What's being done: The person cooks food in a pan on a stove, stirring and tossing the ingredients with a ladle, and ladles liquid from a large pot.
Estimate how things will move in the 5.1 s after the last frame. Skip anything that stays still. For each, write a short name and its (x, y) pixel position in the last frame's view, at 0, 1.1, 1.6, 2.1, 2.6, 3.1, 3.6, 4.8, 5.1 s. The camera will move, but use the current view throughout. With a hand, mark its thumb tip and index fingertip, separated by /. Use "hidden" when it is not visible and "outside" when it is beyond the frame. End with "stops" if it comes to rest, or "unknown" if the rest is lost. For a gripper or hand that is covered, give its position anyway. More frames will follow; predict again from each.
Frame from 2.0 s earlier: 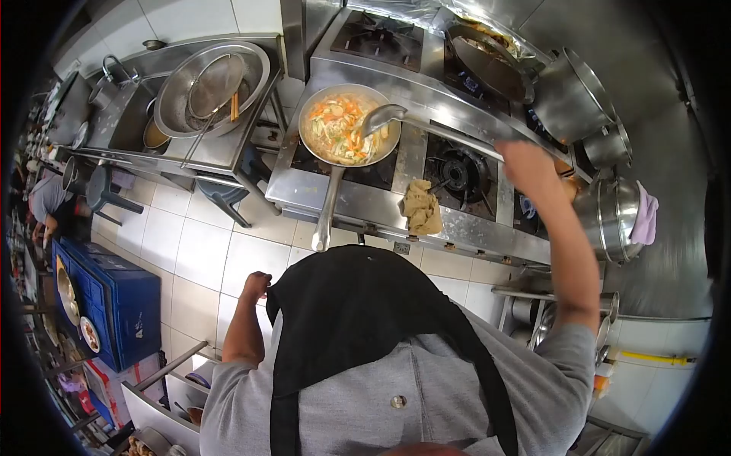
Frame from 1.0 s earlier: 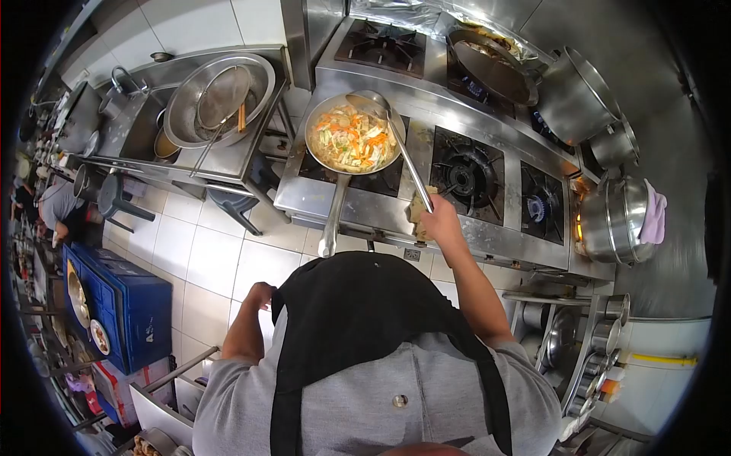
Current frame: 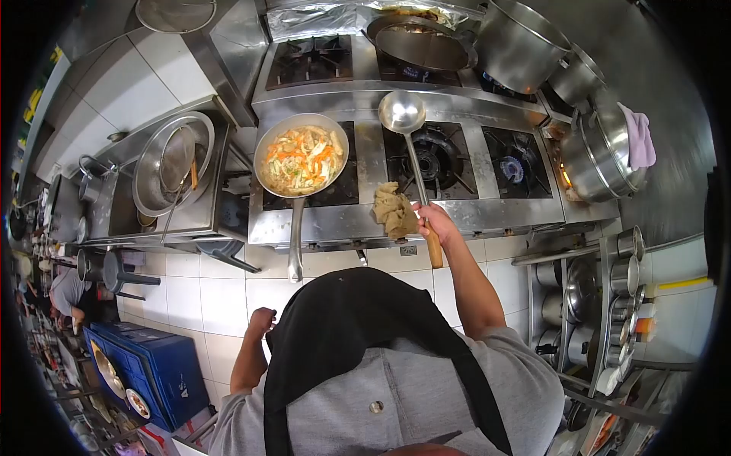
left hand: (278, 317)/(277, 317) (326, 287)/(324, 289) (318, 302)/(315, 305) (302, 318)/(302, 321) (280, 305)/(278, 313) (301, 313)/(296, 315) (299, 306)/(293, 310) (268, 300)/(268, 308) (127, 171)/(125, 164)
right hand: (418, 211)/(414, 207) (448, 308)/(449, 315) (453, 278)/(454, 283) (441, 283)/(442, 283) (425, 273)/(426, 274) (415, 272)/(417, 272) (415, 280)/(418, 280) (411, 288)/(419, 285) (412, 281)/(416, 282)

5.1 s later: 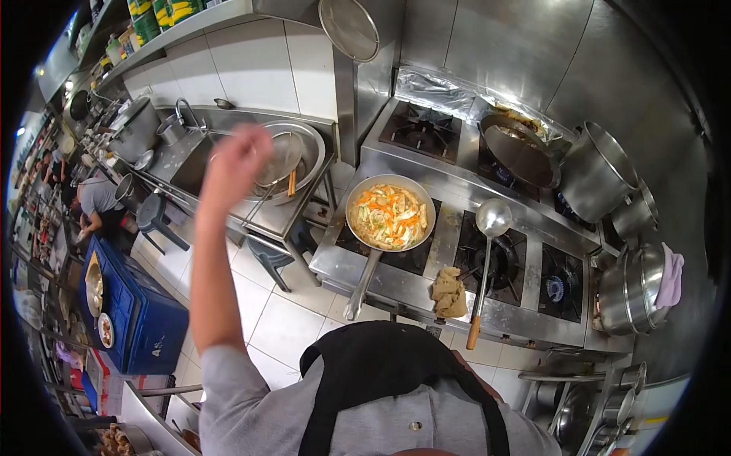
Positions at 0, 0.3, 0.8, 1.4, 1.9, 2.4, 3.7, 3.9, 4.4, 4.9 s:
left hand: (267, 150)/(264, 143) outside outside/(229, 6) outside/(230, 1) outside/(227, 1) outside/(227, 8) outside outside/(232, 2) outside/(232, 2) outside
right hand: (434, 359)/(436, 361) (437, 348)/(440, 349) (472, 315)/(480, 314) (404, 363)/(409, 367) (404, 363)/(409, 368) (401, 352)/(406, 355) (203, 318)/(181, 292) (266, 307)/(249, 286) (386, 361)/(393, 364) (387, 353)/(396, 354)

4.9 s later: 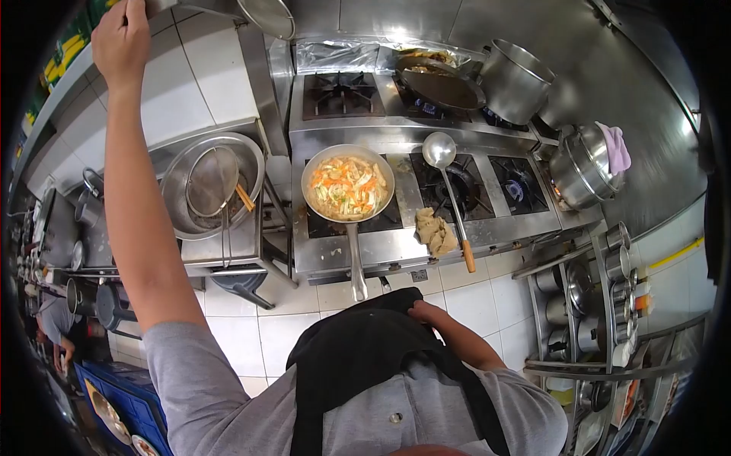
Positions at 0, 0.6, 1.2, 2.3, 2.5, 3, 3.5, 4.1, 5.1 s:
left hand: outside outside/(132, 21) outside/(131, 23) outside/(132, 23) outside/(130, 27) outside/(139, 10) outside/(132, 22) outside/(135, 20) outside/(136, 18)

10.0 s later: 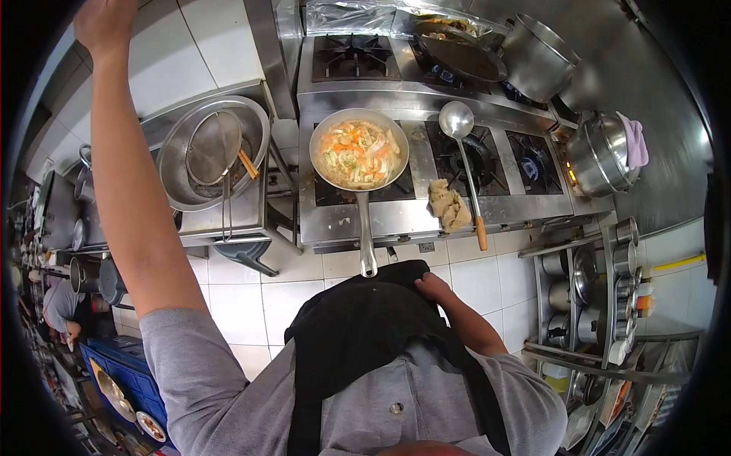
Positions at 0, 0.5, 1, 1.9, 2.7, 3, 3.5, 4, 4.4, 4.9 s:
long steel ladle with wooden handle: (467, 165) (467, 165) (467, 165) (467, 165) (467, 165) (467, 165) (467, 165) (463, 165) (461, 158) (432, 189)
right hand: (417, 281)/(424, 282) (416, 280)/(423, 280) (416, 280)/(423, 278) (416, 280)/(423, 279) (418, 280)/(424, 280) (418, 280)/(424, 279) (422, 267)/(428, 267) (468, 214)/(473, 212) (445, 222)/(449, 215) (418, 257)/(419, 261)

